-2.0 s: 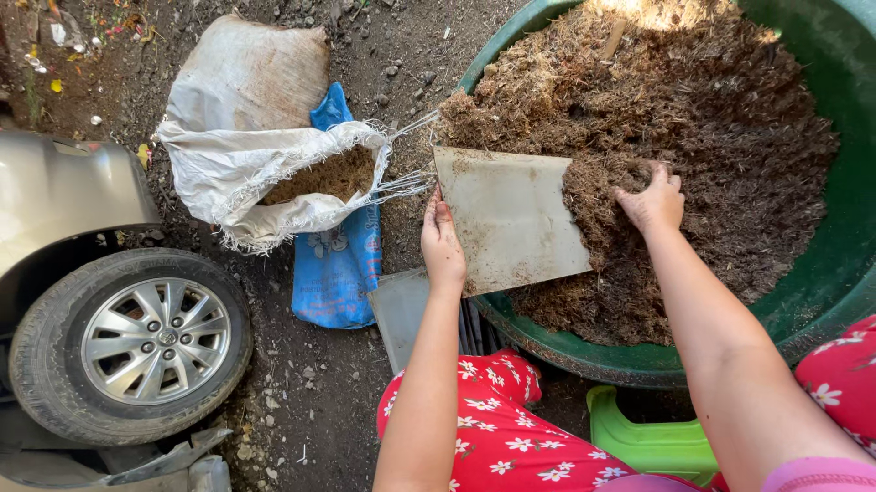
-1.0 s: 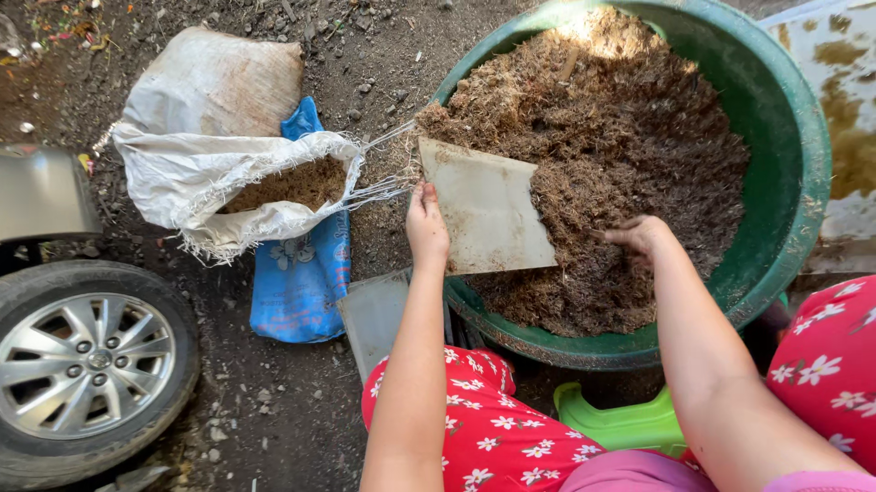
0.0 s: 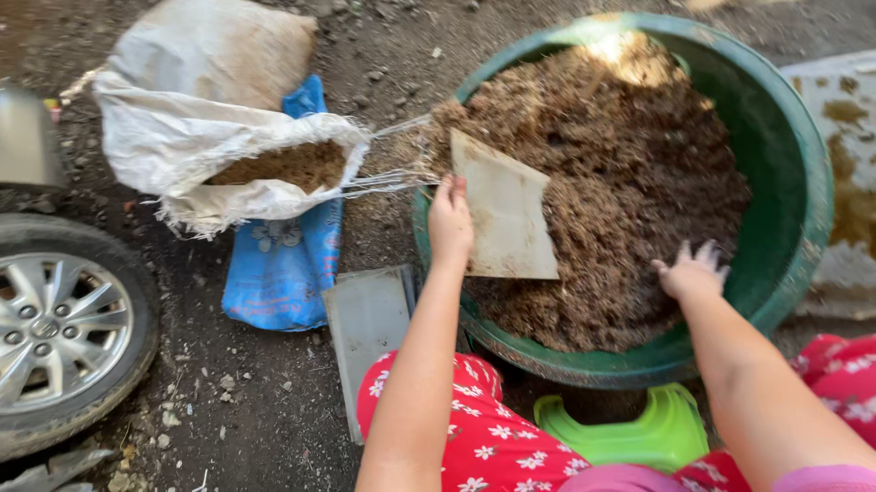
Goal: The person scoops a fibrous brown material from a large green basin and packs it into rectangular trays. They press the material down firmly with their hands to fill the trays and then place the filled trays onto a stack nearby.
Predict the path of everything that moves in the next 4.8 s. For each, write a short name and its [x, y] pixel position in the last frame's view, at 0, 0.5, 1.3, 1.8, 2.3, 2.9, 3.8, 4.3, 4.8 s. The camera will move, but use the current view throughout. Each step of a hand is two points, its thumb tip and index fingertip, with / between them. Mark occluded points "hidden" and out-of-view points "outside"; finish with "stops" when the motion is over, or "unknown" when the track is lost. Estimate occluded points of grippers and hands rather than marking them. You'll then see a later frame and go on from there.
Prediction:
pale grey rectangular tray: [504, 210] [505, 209] [495, 215] [499, 217] [494, 232] [493, 226] [503, 215] stops
handful of brown fibre: hidden hidden [577, 298] [489, 199] [499, 199] [464, 241] [484, 261] [501, 273] [492, 260]
left hand: [459, 176]/[451, 177] [461, 172]/[452, 169] [447, 186]/[440, 178] [460, 196]/[453, 186] [461, 217]/[449, 204] [422, 209]/[437, 201] [449, 188]/[463, 183] [451, 184]/[444, 169] [450, 185]/[477, 189]
right hand: [648, 258]/[691, 230] [595, 292]/[635, 293] [560, 299]/[583, 277] [484, 205]/[494, 187] [503, 183]/[496, 172] [463, 269]/[454, 241] [472, 277]/[476, 256] [484, 278]/[491, 270] [476, 268]/[487, 263]

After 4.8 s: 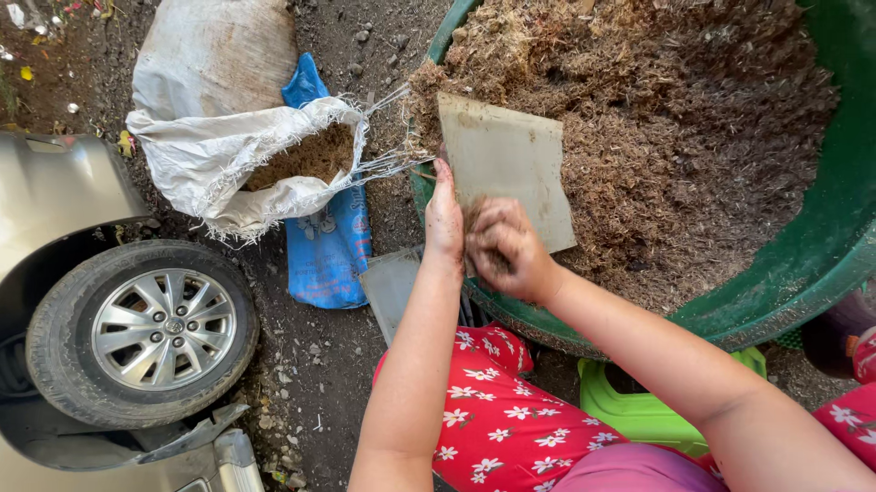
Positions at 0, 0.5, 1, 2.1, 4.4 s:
pale grey rectangular tray: [506, 175] [496, 204] [445, 239] [481, 220] [387, 292]
handful of brown fibre: [487, 239] [545, 168] [557, 198] [574, 170] hidden
left hand: [434, 161]/[471, 151] [457, 190]/[457, 190] [367, 249]/[369, 241] [415, 232]/[410, 231] [395, 357]/[386, 390]
right hand: [472, 249]/[480, 246] [536, 159]/[535, 144] [554, 199]/[541, 167] [561, 192]/[567, 160] outside

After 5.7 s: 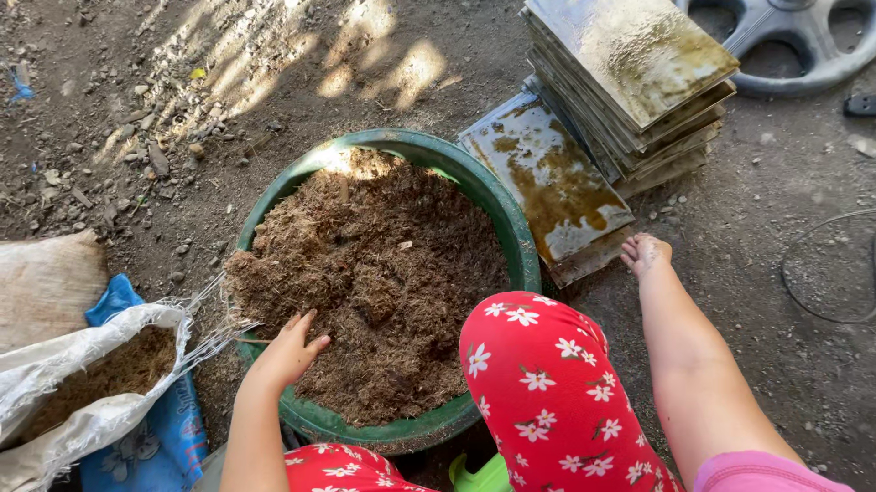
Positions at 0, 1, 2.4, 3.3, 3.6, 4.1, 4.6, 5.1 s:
brown-stained grey rectangular tray: [547, 178] [547, 178] [559, 159] [553, 160] [555, 156] [559, 93] [442, 98] [382, 263]
right hand: [632, 226]/[630, 220] [624, 205]/[618, 226] [635, 188]/[629, 197] [618, 180]/[619, 188] [620, 175]/[625, 182] [577, 72]/[593, 67] [476, 41]/[494, 36] [431, 193]/[429, 190]

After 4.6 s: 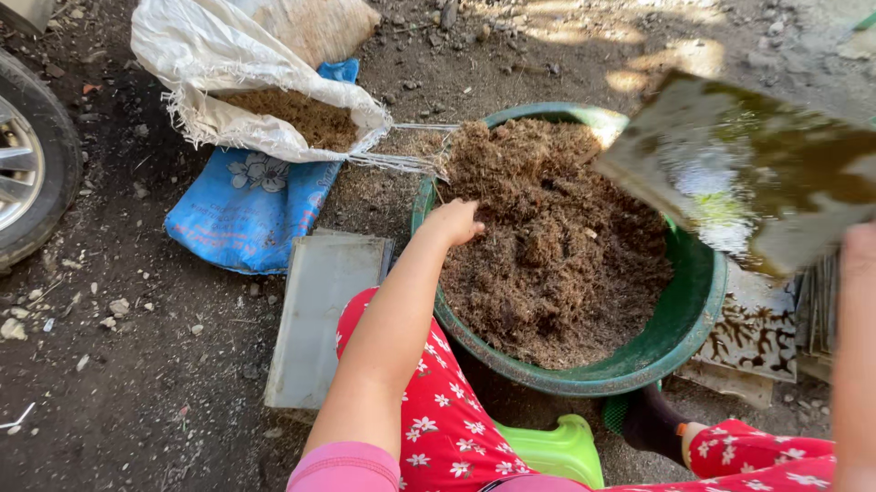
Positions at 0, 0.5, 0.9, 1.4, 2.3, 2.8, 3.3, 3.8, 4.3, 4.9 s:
brown-stained grey rectangular tray: [746, 171] [559, 236] [520, 243] [473, 227] [486, 232] [499, 231] [512, 274] [501, 286] stops
handful of brown fibre: hidden hidden hidden hidden [537, 340] [565, 320] [520, 242] [542, 306] [527, 250] [518, 294]
left hand: [485, 225]/[475, 201] [460, 200]/[443, 180] [456, 202]/[445, 205] [446, 203]/[431, 203] [475, 210]/[460, 209] [481, 213]/[467, 211] [486, 242]/[476, 248] [476, 255]/[465, 259] [478, 263]/[468, 266] [470, 265]/[462, 269]
right hand: [853, 158]/[873, 168] [665, 225]/[662, 222] [618, 237]/[612, 231] [529, 305]/[545, 275] [519, 354]/[531, 310] [548, 321]/[559, 301] [497, 255]/[516, 229] [531, 301]/[549, 299] [515, 259]/[526, 251] [510, 287]/[521, 284]

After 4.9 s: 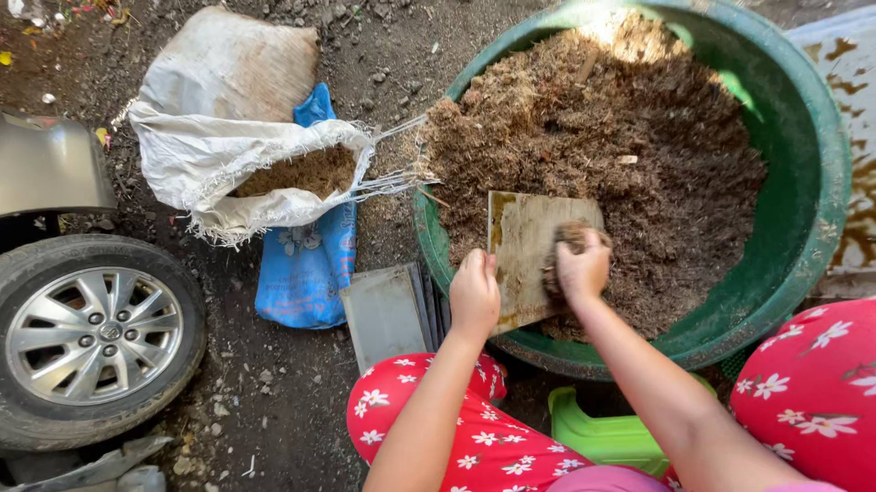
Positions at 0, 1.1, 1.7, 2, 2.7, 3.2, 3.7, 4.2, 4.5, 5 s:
brown-stained grey rectangular tray: [541, 257] [543, 240] [543, 227] [537, 238] [534, 250] [531, 250] [511, 208] [508, 206] [507, 205] [518, 196]
handful of brown fibre: [572, 246] [550, 158] [514, 224] [578, 258] [577, 286] hidden hidden hidden hidden hidden
left hand: [490, 256]/[486, 261] [494, 230]/[489, 234] [480, 211]/[478, 216] [478, 220]/[475, 226] [475, 238]/[468, 247] [482, 244]/[466, 249] [446, 214]/[438, 225] [437, 212]/[433, 226] [445, 212]/[436, 224] [462, 190]/[451, 206]
right hand: [559, 243]/[572, 233] [538, 176]/[543, 161] [502, 243]/[505, 222] [558, 262]/[567, 245] [561, 287]/[587, 266] [586, 282]/[609, 235] [594, 302]/[614, 256] [513, 240]/[531, 216] [578, 225]/[602, 205] [597, 276]/[613, 258]

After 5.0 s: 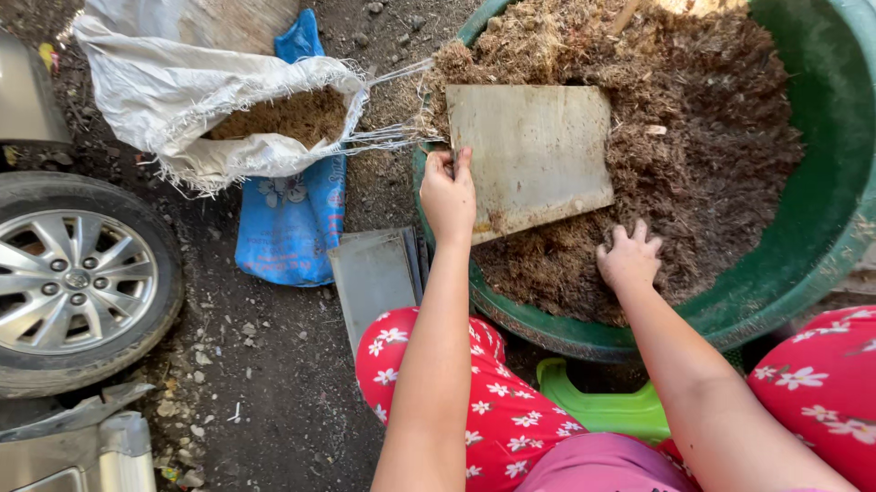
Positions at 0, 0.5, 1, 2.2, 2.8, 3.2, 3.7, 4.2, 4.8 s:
brown-stained grey rectangular tray: [530, 159] [548, 150] [560, 151] [547, 157] [536, 166] [507, 218] [533, 217] [538, 212] [540, 210]
left hand: [468, 148]/[455, 165] [493, 151]/[496, 159] [510, 155]/[513, 154] [475, 170]/[469, 155] [470, 175]/[457, 151] [434, 215]/[421, 194] [462, 207]/[452, 195] [470, 199]/[470, 191] [493, 201]/[475, 183]
right hand: [597, 246]/[615, 229] [598, 177]/[605, 167] [528, 157]/[531, 147] [554, 206]/[556, 198] [556, 285]/[606, 242] [594, 287]/[607, 239] [505, 219]/[529, 176] [542, 200]/[561, 185] [550, 145]/[554, 135]

